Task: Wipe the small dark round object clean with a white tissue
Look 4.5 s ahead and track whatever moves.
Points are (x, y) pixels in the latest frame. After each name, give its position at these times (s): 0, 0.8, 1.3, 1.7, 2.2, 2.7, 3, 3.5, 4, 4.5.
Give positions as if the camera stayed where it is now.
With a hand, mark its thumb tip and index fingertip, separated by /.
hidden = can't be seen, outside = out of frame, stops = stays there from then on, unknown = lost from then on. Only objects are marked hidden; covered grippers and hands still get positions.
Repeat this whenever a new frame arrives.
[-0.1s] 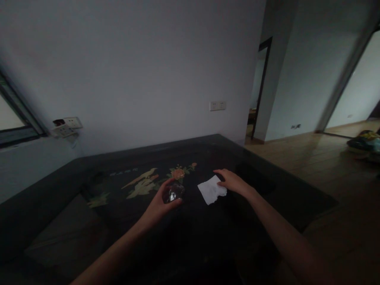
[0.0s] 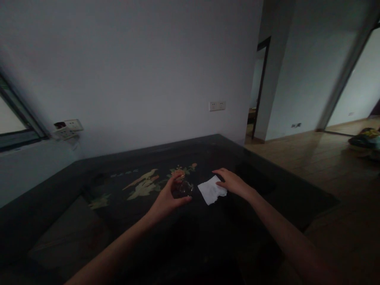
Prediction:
small dark round glass dish: (182, 188) (206, 169) (207, 170) (205, 173) stops
left hand: (190, 197)/(182, 176) (212, 175)/(206, 162) (212, 176)/(205, 160) (215, 195)/(216, 185) (216, 199)/(212, 185) (213, 201)/(211, 188) (215, 200)/(212, 188) (212, 200)/(211, 188) (211, 200)/(210, 187) (210, 198)/(210, 186)
right hand: (218, 184)/(212, 173) (219, 197)/(213, 186) (218, 197)/(212, 186) (215, 188)/(212, 181) (215, 191)/(213, 180) (215, 188)/(214, 177) (213, 187)/(210, 181) (213, 174)/(206, 166) stops

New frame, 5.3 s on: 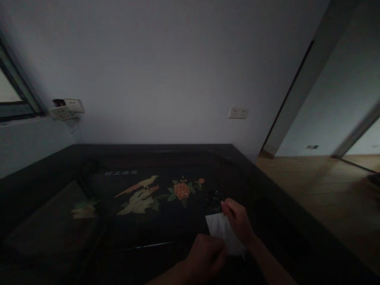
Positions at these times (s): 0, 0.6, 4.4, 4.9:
left hand: (223, 255)/(216, 262) (200, 267)/(200, 279) outside outside
right hand: (222, 203)/(226, 216) (195, 241)/(202, 255) unknown

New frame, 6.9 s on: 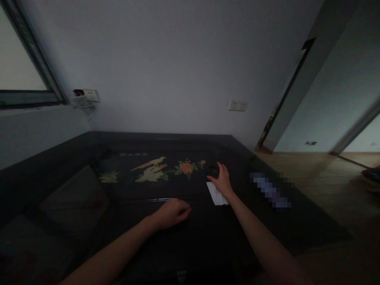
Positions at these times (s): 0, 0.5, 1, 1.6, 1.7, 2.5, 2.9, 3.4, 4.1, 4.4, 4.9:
white tissue: (217, 194) (217, 194) (217, 194) (217, 194) (217, 194) (217, 194) (218, 195) (218, 194) (202, 199) (199, 200) (183, 208)
small dark round glass dish: (213, 171) (213, 171) (191, 185) (184, 190) (183, 190) (137, 172) (138, 173) stops
left hand: (187, 212)/(183, 218) (188, 210)/(182, 218) (185, 193)/(182, 179) (189, 202)/(184, 178) (188, 201)/(185, 179) (144, 171)/(131, 167) (145, 172)/(132, 169) (146, 172)/(133, 170) (149, 171)/(130, 157) (175, 184)/(177, 175) (172, 193)/(177, 189)
right hand: (208, 176)/(216, 162) (210, 173)/(217, 161) (189, 193)/(192, 170) (183, 205)/(183, 178) (182, 207)/(182, 178) (219, 179)/(221, 174) (219, 182)/(220, 174) (218, 184)/(216, 176) (204, 186)/(199, 183) (196, 186)/(194, 186) (190, 191)/(187, 188)

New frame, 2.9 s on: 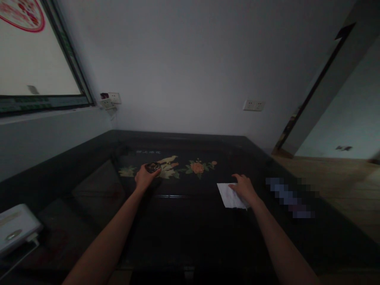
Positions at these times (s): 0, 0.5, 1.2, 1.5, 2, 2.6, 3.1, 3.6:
white tissue: (232, 196) (232, 195) (216, 197) (212, 197) (195, 205) (162, 195) (155, 191) (156, 190)
left hand: (159, 169)/(148, 165) (160, 169)/(148, 166) (162, 168)/(146, 154) (187, 182)/(189, 174) (184, 191)/(189, 187) (158, 181)/(161, 180) (175, 191)/(171, 189) (166, 190)/(164, 189)
right hand: (231, 184)/(233, 176) (231, 187)/(228, 178) (216, 187)/(211, 183) (208, 186)/(205, 186) (201, 190)/(199, 188) (205, 188)/(204, 190) stops

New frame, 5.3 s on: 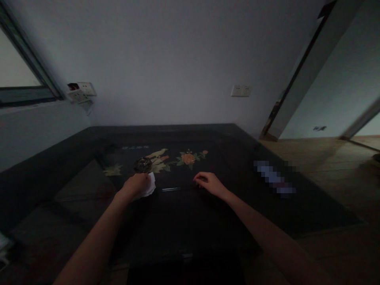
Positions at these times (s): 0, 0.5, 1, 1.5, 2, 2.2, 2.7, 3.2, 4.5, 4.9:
left hand: (149, 179)/(148, 184) (154, 177)/(150, 181) (190, 164)/(191, 171) (190, 173)/(192, 176) stops
right hand: (195, 180)/(194, 182) (195, 180)/(194, 182) (188, 159)/(182, 160) (185, 169)/(181, 169) stops

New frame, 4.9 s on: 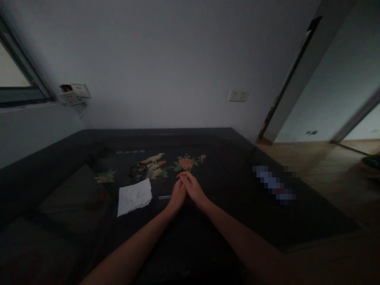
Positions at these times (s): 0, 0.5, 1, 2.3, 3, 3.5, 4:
white tissue: (135, 196) (135, 196) (135, 196) (138, 195) (205, 183) (201, 185) (201, 184)
small dark round glass dish: (138, 172) (138, 172) (138, 172) (137, 170) (180, 178) (179, 180) (180, 182)
left hand: (189, 179)/(191, 182) (189, 180)/(190, 183) (187, 183)/(190, 186) (144, 174)/(132, 164) (186, 185)/(176, 172) (184, 188)/(175, 173) (186, 190)/(178, 175)
right hand: (181, 177)/(178, 178) (181, 177)/(178, 178) (179, 177)/(177, 181) (146, 188)/(150, 187) (209, 175)/(208, 172) (205, 179)/(201, 171) (205, 179)/(200, 174)

